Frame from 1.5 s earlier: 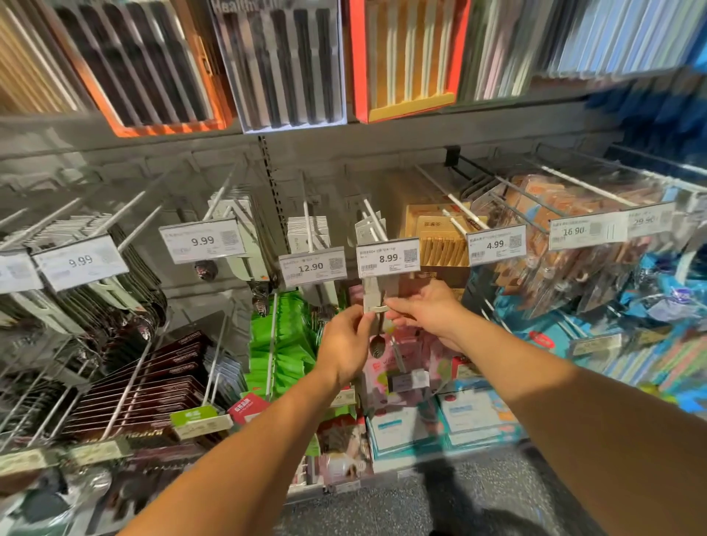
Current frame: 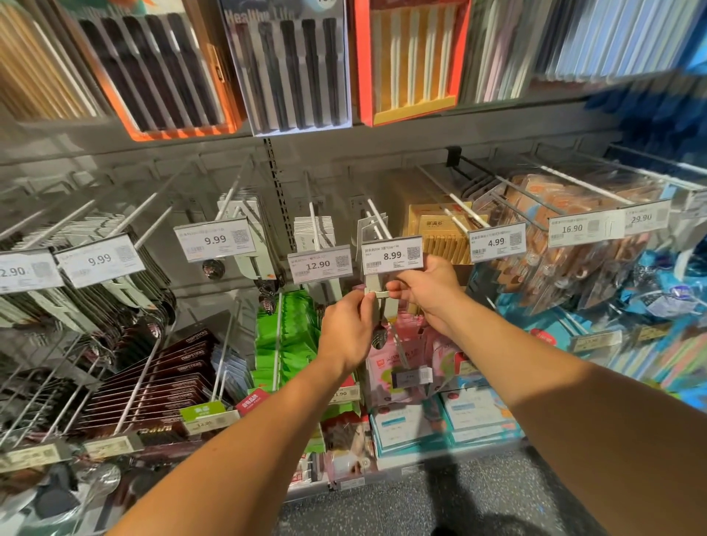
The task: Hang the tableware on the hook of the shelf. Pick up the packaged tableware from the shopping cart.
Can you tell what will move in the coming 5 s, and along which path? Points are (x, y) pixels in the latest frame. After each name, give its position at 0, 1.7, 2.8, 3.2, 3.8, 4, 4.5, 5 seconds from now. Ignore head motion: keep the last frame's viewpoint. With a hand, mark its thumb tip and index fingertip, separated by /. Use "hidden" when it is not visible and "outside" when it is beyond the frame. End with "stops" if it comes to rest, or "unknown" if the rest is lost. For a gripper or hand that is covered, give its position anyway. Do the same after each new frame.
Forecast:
carded small spoon: (377, 293) (370, 237) (369, 258) stops
left hand: (369, 290)/(372, 316) (375, 308)/(374, 320) outside unknown
right hand: (392, 276)/(390, 262) (428, 273)/(407, 271) outside unknown

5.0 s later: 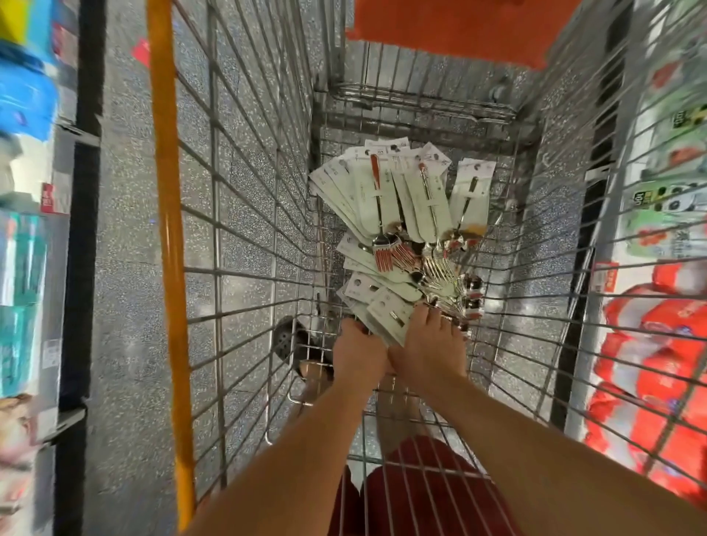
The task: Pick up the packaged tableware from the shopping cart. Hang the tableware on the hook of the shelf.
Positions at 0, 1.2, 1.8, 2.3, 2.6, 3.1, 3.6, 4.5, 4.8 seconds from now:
carded small fork: (395, 315) (391, 306) (534, 338) hidden hidden hidden hidden hidden hidden
carded small fork: hidden (376, 290) (408, 207) hidden hidden hidden hidden hidden hidden
carded small fork: hidden (361, 276) (364, 174) hidden hidden hidden hidden hidden hidden
left hand: (377, 326)/(371, 327) (346, 276)/(362, 288) (428, 201)/(467, 266) unknown
right hand: (390, 339)/(422, 301) (373, 332)/(398, 304) (432, 233)/(450, 245) unknown

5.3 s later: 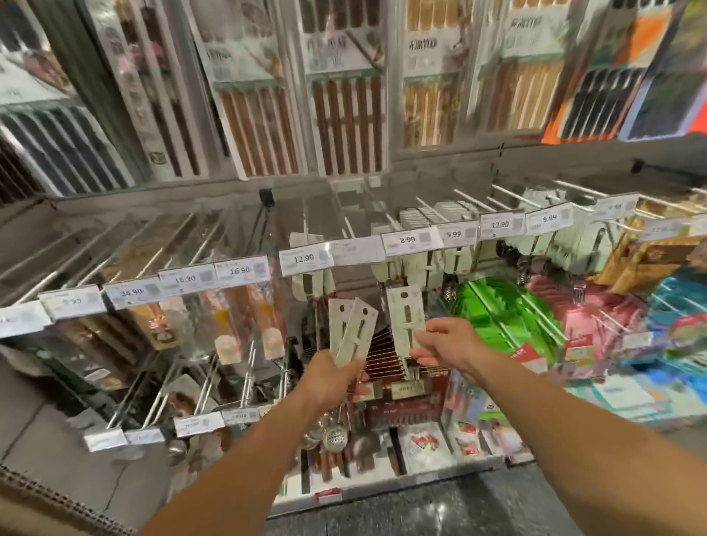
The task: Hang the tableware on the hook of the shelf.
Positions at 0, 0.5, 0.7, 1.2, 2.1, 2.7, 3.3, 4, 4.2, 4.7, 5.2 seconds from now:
carded small fork: (408, 327) (397, 272) (397, 272) (396, 275) (386, 232) (386, 232) hidden hidden hidden hidden hidden
carded small fork: (358, 337) (369, 300) (370, 297) (372, 294) (400, 301) (408, 282) (399, 275) (383, 230) stops
carded small fork: (340, 332) (352, 302) (355, 296) (358, 294) (369, 310) (371, 295) (370, 293) (384, 297) (393, 296) (400, 281) (401, 278)
left hand: (362, 357)/(361, 363) (370, 327)/(370, 335) (374, 320)/(373, 327) (377, 317)/(371, 324) (398, 328)/(388, 323) (395, 321)/(388, 318) (390, 309)/(388, 306) (397, 313)/(396, 304) (410, 307)/(408, 300) (411, 286)/(409, 286) (395, 287)/(404, 288)
right hand: (413, 335)/(416, 329) (407, 285)/(404, 280) (408, 288)/(405, 285) (403, 276)/(406, 275) (404, 309)/(406, 316) (413, 300)/(412, 300) (407, 287)/(407, 285) (398, 290)/(390, 306) (401, 315)/(399, 311) (408, 303)/(404, 299) (405, 298)/(403, 295)

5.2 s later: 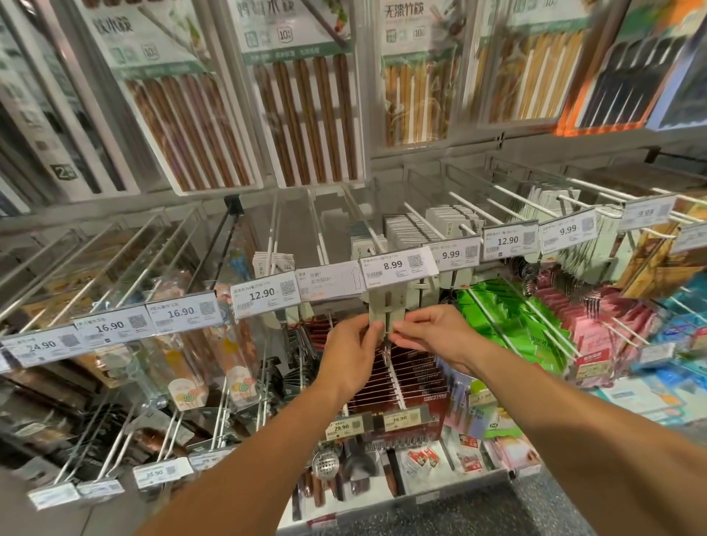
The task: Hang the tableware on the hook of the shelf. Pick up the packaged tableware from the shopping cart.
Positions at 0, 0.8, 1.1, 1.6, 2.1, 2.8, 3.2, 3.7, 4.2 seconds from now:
carded small fork: (387, 311) (384, 307) (383, 312) (373, 297) (372, 295) hidden hidden hidden hidden
left hand: (381, 319)/(392, 318) (375, 310)/(379, 342) (371, 304)/(380, 319) (364, 307)/(364, 318) (382, 356)/(388, 355) outside unknown
right hand: (394, 330)/(391, 324) (394, 322)/(392, 318) (390, 316)/(393, 316) (385, 303)/(387, 306) (410, 327)/(411, 371) outside unknown

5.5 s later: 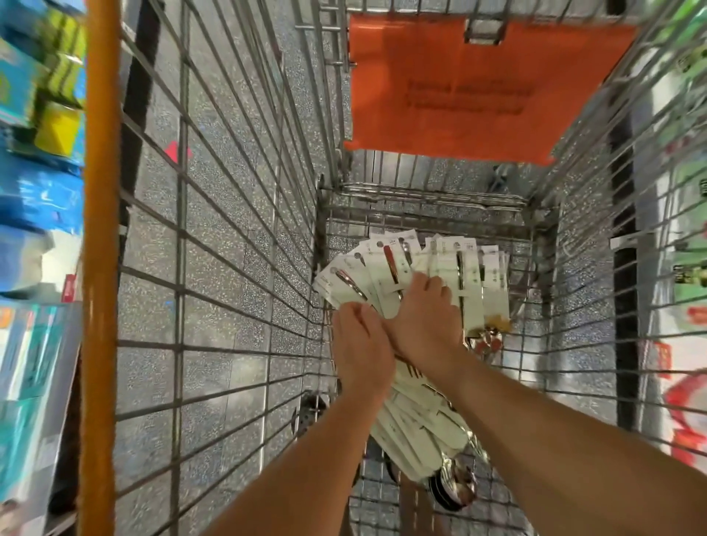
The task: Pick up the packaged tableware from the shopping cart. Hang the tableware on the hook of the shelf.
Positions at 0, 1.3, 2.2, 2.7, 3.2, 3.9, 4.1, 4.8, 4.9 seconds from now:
carded large fork: (393, 276) (526, 321) hidden hidden hidden hidden hidden hidden hidden
carded large fork: (373, 283) (437, 275) hidden hidden hidden hidden hidden hidden hidden
carded large fork: (351, 290) (427, 266) hidden hidden hidden hidden hidden hidden hidden
left hand: (363, 304)/(370, 310) (509, 244)/(493, 295) unknown
right hand: (364, 305)/(418, 274) (437, 319)/(440, 298) unknown

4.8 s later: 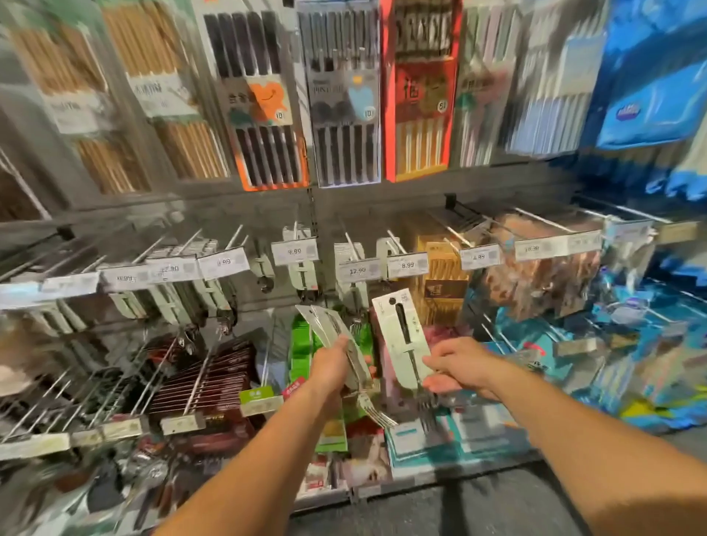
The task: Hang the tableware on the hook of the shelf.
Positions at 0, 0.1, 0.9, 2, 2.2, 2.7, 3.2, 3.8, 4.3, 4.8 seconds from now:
carded large fork: (405, 345) (400, 342) (363, 304) (357, 298) (353, 296) (347, 254) (347, 254) (347, 254) hidden hidden
carded large fork: (349, 351) (346, 348) (335, 307) (328, 301) (320, 302) (345, 316) (357, 315) (361, 298) (357, 298) (357, 289)
carded large fork: (334, 345) (330, 342) (325, 308) (317, 302) (308, 305) (319, 310) (328, 312) (332, 308) (329, 301) (334, 311)
left hand: (343, 339)/(354, 354) (341, 338)/(351, 353) (338, 305)/(351, 319) (325, 295)/(331, 307) (320, 299)/(321, 314) (348, 304)/(338, 321) (339, 302)/(350, 317) (343, 303)/(353, 319) (343, 291)/(352, 306) (340, 308)/(341, 313)
right hand: (422, 364)/(427, 365) (415, 362)/(419, 361) (384, 326)/(386, 324) (369, 293)/(390, 299) (374, 300)/(391, 300) (351, 308)/(352, 316) (368, 321)/(369, 318) (374, 306)/(376, 305) (373, 302)/(377, 301) (373, 308)/(377, 306)

